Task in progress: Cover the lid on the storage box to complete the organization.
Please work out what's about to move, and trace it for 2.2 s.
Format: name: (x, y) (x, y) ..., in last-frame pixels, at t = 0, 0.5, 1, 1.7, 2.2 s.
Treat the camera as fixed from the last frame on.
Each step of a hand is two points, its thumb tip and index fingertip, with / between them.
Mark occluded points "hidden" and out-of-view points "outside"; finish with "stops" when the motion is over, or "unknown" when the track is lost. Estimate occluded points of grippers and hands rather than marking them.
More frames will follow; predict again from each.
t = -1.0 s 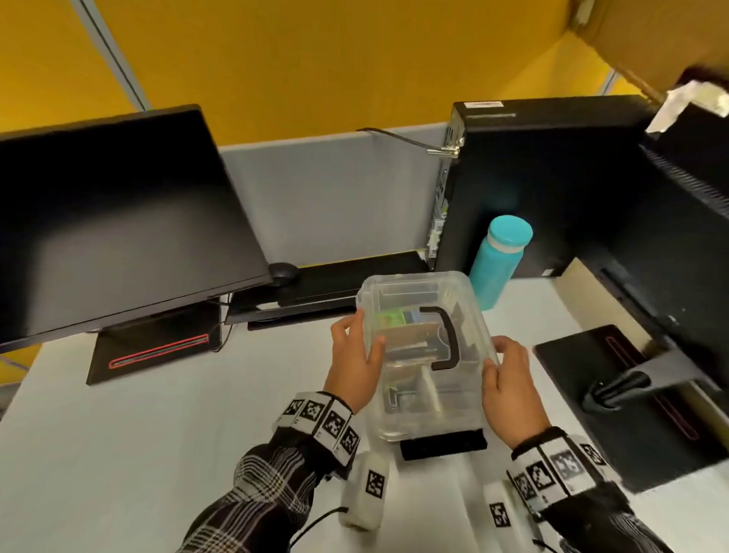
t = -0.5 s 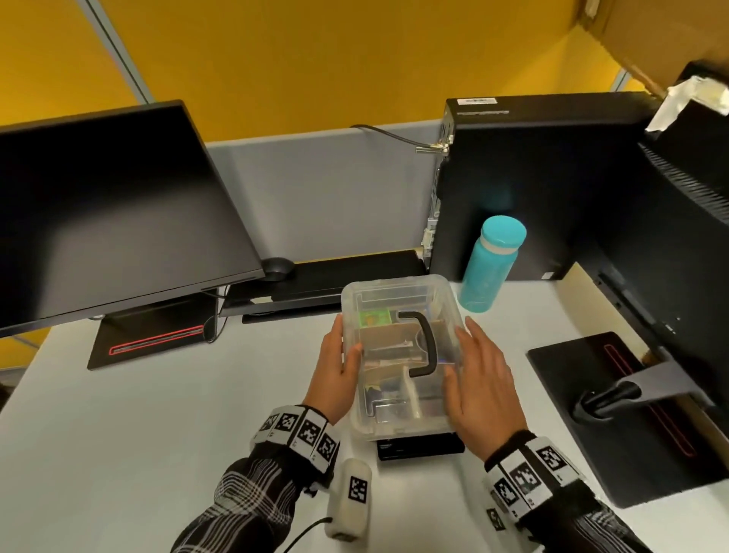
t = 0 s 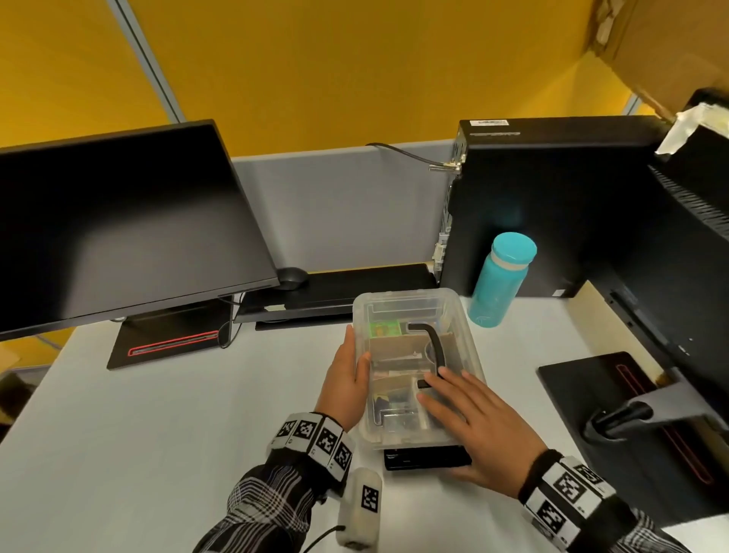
left hand: (370, 348)/(361, 321) (370, 351)/(354, 322) (364, 305)/(345, 301) (406, 334)/(395, 286) (398, 335)/(405, 285)
right hand: (439, 484)/(421, 397) (432, 452)/(427, 394) (430, 401)/(426, 367) (427, 386)/(424, 341) (422, 392)/(419, 344)

